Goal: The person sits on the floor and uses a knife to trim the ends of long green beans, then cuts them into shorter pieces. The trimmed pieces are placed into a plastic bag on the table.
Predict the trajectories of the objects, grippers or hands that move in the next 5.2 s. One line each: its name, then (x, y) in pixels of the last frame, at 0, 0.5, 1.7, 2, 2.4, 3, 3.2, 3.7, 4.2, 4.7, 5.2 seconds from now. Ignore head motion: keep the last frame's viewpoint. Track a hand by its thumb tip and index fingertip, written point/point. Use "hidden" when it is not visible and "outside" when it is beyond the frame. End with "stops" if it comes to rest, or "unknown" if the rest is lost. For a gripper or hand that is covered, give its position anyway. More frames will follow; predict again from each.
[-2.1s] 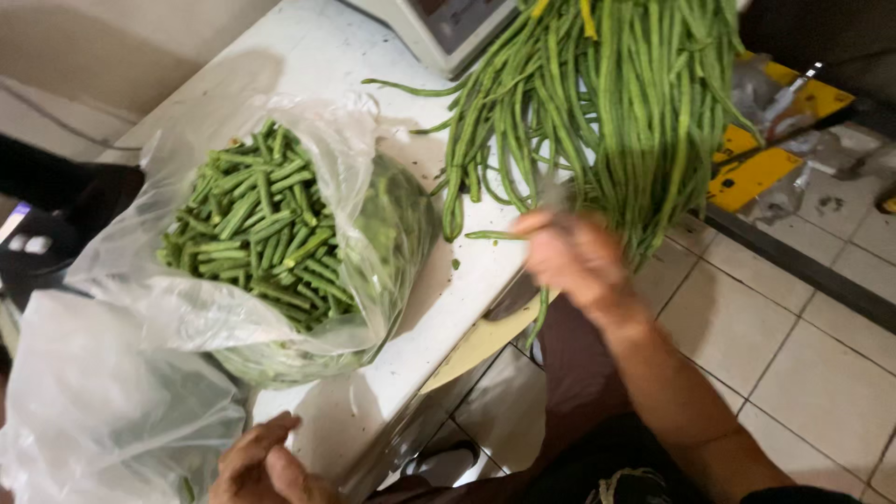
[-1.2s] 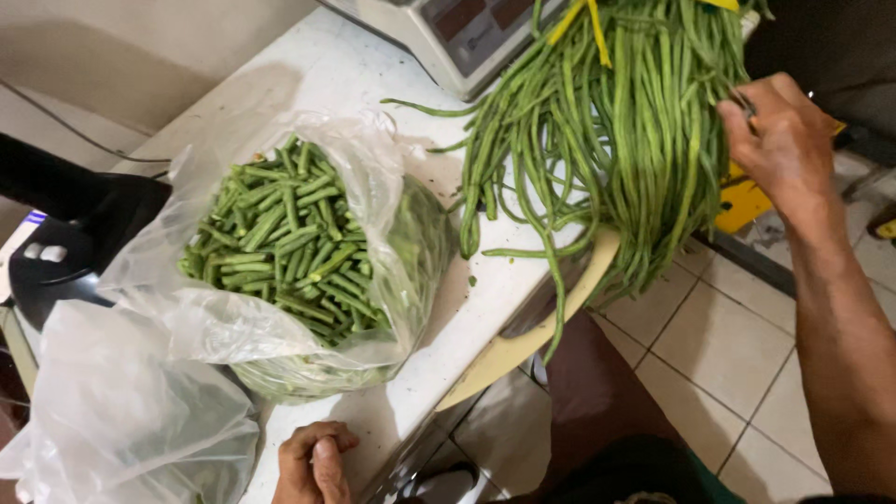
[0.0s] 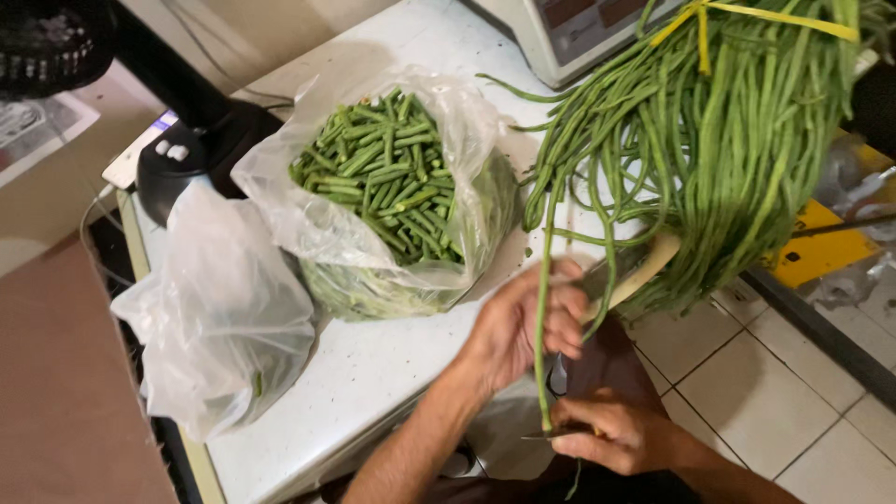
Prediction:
small knife with orange handle: (560, 433) (549, 468) hidden hidden hidden hidden hidden (223, 355) (133, 302) (156, 311) (253, 321)
single long green bean: (540, 315) (482, 276) outside (223, 466) (218, 492) (183, 478) (226, 470) (246, 444) (238, 466) outside outside
white plastic bag of bean trimmings: (217, 315) (217, 315) (217, 315) (207, 329) (214, 319) (125, 367) (125, 367) (125, 367) (194, 347) stops
left hand: (538, 257)/(586, 270) (462, 189)/(500, 200) outside (117, 410)/(156, 398) (72, 457)/(103, 449) (131, 425)/(170, 404) (187, 400)/(231, 374) (221, 387)/(251, 357) (210, 363)/(185, 357) (143, 436)/(150, 431) (165, 446)/(173, 438)
right hand: (565, 446)/(560, 437) (552, 481)/(555, 480) (283, 277)/(240, 258) (197, 330)/(205, 317) (343, 318)/(323, 313) (271, 336)/(246, 321) (233, 343)/(205, 326) (244, 356)/(234, 341) (148, 315)/(202, 297) (177, 318)/(165, 290) (284, 309)/(280, 290)

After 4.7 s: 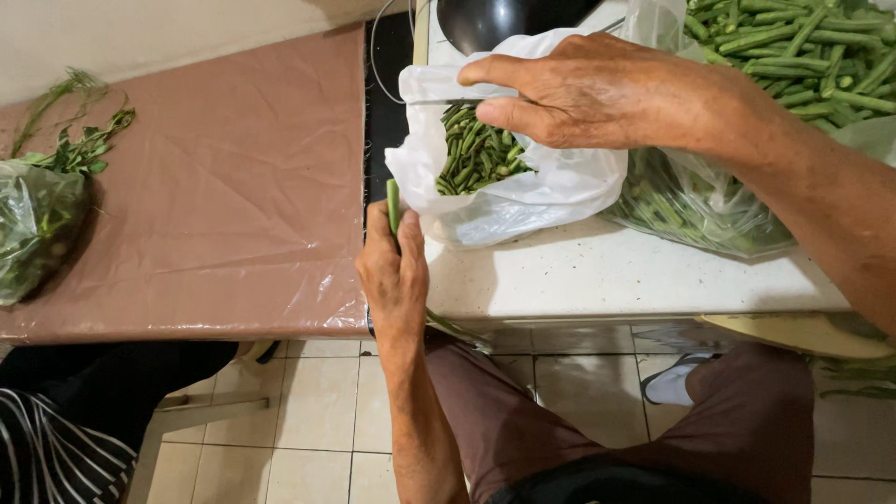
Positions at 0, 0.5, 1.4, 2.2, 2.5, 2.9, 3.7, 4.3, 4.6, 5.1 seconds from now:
small knife with orange handle: (479, 101) (542, 162) outside outside outside (787, 109) outside outside (800, 115) (875, 36)
single long green bean: (413, 294) (419, 299) (528, 332) (724, 212) (714, 189) (705, 198) (746, 225) (744, 191) (730, 196) (720, 224)
white plastic bag of bean trimmings: (501, 147) (499, 151) (481, 154) stops
left hand: (407, 212)/(406, 211) (419, 232)/(420, 229) (536, 264)/(572, 248) (811, 85)/(819, 123) (756, 86)/(774, 123) (761, 110)/(776, 143) (845, 96)/(832, 143) (816, 94)/(820, 143) (798, 92)/(785, 147) (804, 110)/(803, 149)
right hand: (501, 118)/(488, 85) (587, 166)/(585, 144) (848, 46)/(806, 5) outside/(868, 36) outside (799, 141)/(793, 73) outside outside (809, 138)/(815, 68) outside/(852, 18)

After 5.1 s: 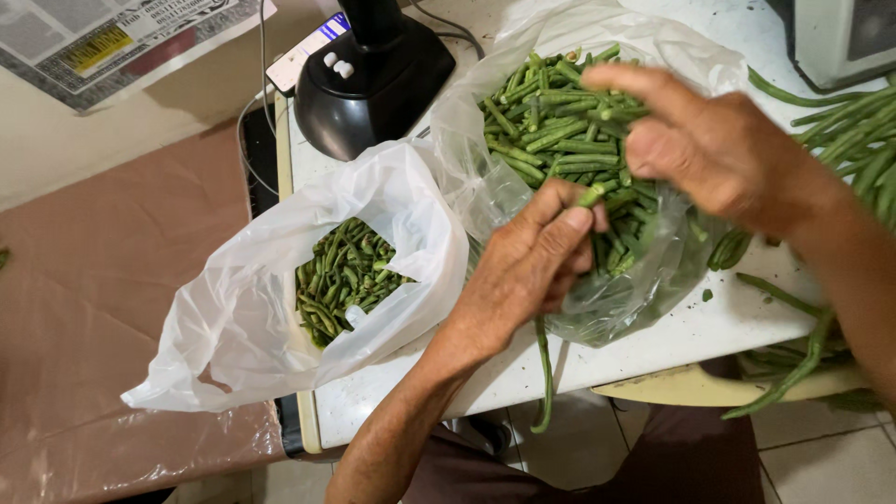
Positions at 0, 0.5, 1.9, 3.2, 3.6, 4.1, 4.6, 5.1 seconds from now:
small knife with orange handle: (633, 119) (644, 193) (552, 128) (557, 183) (567, 111) (616, 173) (567, 200) (576, 115)
single long green bean: (542, 322) (545, 324) (526, 304) (523, 295) (516, 326) (526, 315) (514, 286) (514, 318)
left hand: (577, 213)/(596, 235) (586, 225)/(609, 251) (567, 199)/(594, 218) (538, 190)/(560, 220) (573, 215)/(594, 231) (566, 216)/(590, 236) (531, 200)/(564, 215) (556, 211)/(582, 236)
right hand: (653, 135)/(617, 98) (626, 204)/(618, 200) (587, 132)/(580, 141) (583, 208)/(566, 160) (604, 127)/(587, 112) (586, 196)/(587, 189) (589, 212)/(557, 154) (599, 146)/(584, 124)

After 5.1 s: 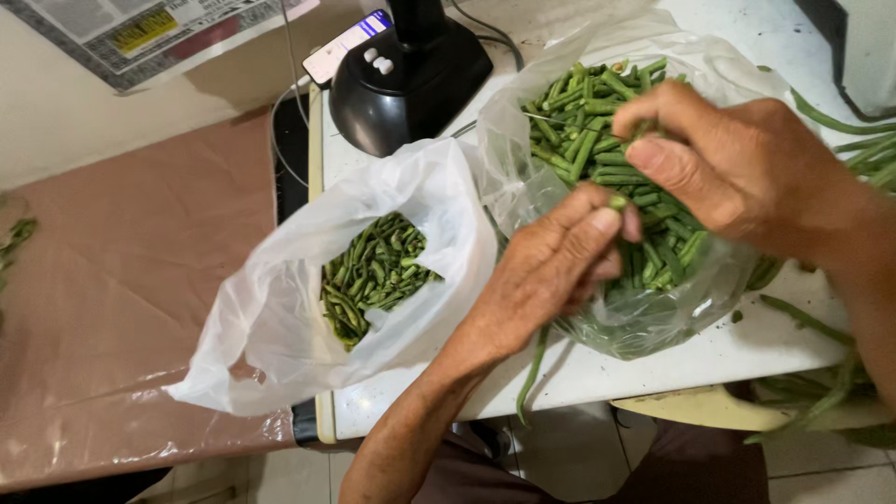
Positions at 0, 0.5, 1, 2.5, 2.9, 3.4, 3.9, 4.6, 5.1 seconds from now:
small knife with orange handle: (623, 123) (647, 192) (600, 197) (603, 202) (627, 121) (623, 178) (702, 114) (703, 140) (704, 156)
single long green bean: (547, 322) (564, 325) (553, 289) (589, 226) (624, 226) (611, 198) (610, 197) (648, 181) (621, 200)
left hand: (600, 218)/(623, 245) (608, 224)/(629, 239) (580, 199)/(598, 237) (585, 202)/(603, 232) (622, 220)/(637, 237) (606, 216)/(621, 235) (600, 211)/(621, 233) (632, 205)/(647, 186) (616, 206)/(630, 214)
right hand: (646, 156)/(629, 133) (618, 204)/(612, 195) (634, 222)/(610, 163) (626, 221)/(606, 157) (632, 154)/(629, 149) (619, 204)/(619, 185) (688, 140)/(659, 95) (656, 124)/(649, 115) (647, 170)/(651, 153)

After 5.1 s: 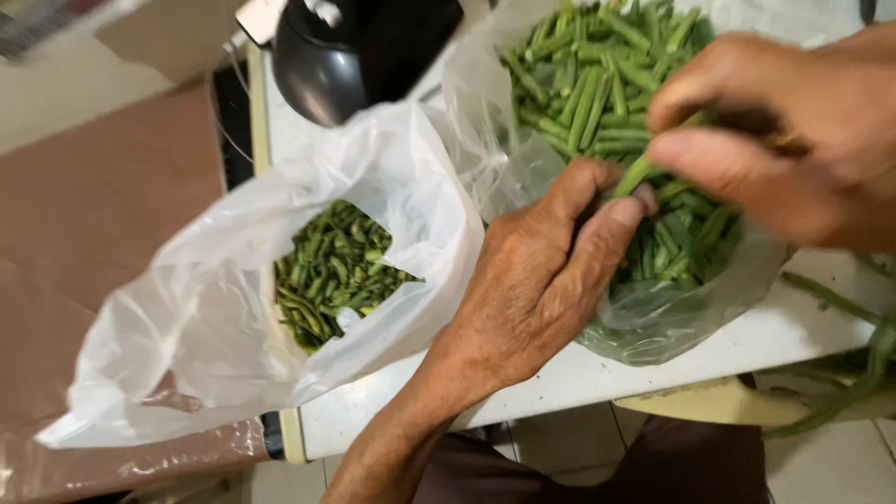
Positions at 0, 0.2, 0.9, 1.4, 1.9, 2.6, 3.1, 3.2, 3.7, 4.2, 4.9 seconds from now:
small knife with orange handle: (735, 123) (697, 74) (608, 121) (624, 165) (706, 77) (623, 103) (650, 152) (719, 107) (642, 177) (624, 161) (650, 121)
single long green bean: (626, 186) (613, 196) (627, 204) (600, 187) (608, 173) (617, 194) (613, 190) (624, 188) (613, 127) (606, 185) (614, 176)
left hand: (623, 200)/(639, 206) (605, 210)/(620, 230) (617, 228)/(628, 217) (597, 206)/(603, 209) (585, 203)/(606, 228) (608, 216)/(625, 227) (597, 206)/(619, 218) (601, 209)/(626, 226) (565, 193)/(594, 217) (579, 205)/(612, 225) (592, 208)/(618, 216)
right hand: (659, 145)/(663, 121) (702, 129)/(692, 110) (616, 144)/(612, 119) (636, 199)/(624, 159) (693, 133)/(676, 90) (641, 133)/(619, 102) (634, 166)/(626, 152) (679, 126)/(673, 117) (662, 187)/(619, 105) (646, 184)/(617, 139) (648, 152)/(629, 128)

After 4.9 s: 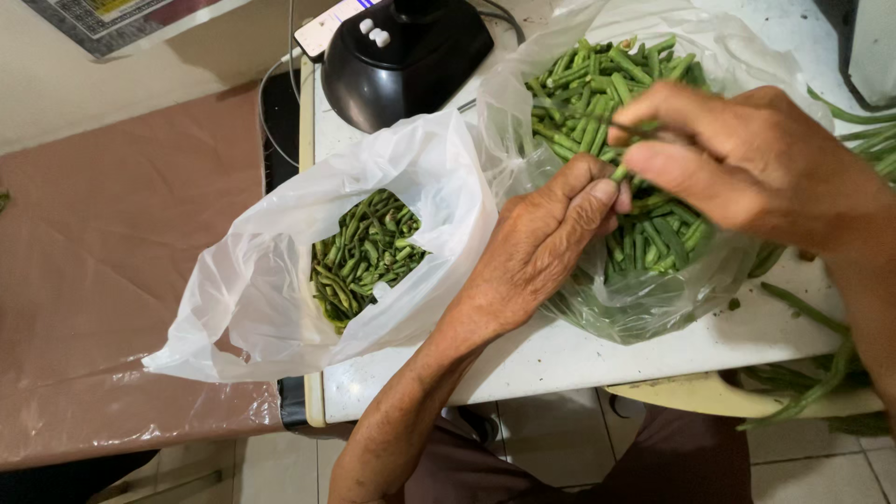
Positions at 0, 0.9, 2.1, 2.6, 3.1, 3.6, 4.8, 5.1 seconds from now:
small knife with orange handle: (651, 133) (613, 158) hidden outside (759, 251) (780, 268) outside outside
white plastic bag of bean trimmings: (339, 256) (339, 256) (339, 256) (346, 303) (478, 368) stops
left hand: (603, 190)/(622, 204) (594, 196)/(619, 192) (366, 250)/(368, 229) (471, 280)/(472, 251) (606, 373)/(621, 375) (592, 354)/(599, 346) (590, 359)/(600, 353) (705, 388)/(706, 382)
right hand: (648, 154)/(634, 140) (613, 181)/(616, 146) (861, 249)/(851, 212) (864, 294)/(870, 262) (744, 292)/(729, 251) (763, 300)/(750, 260) outside outside

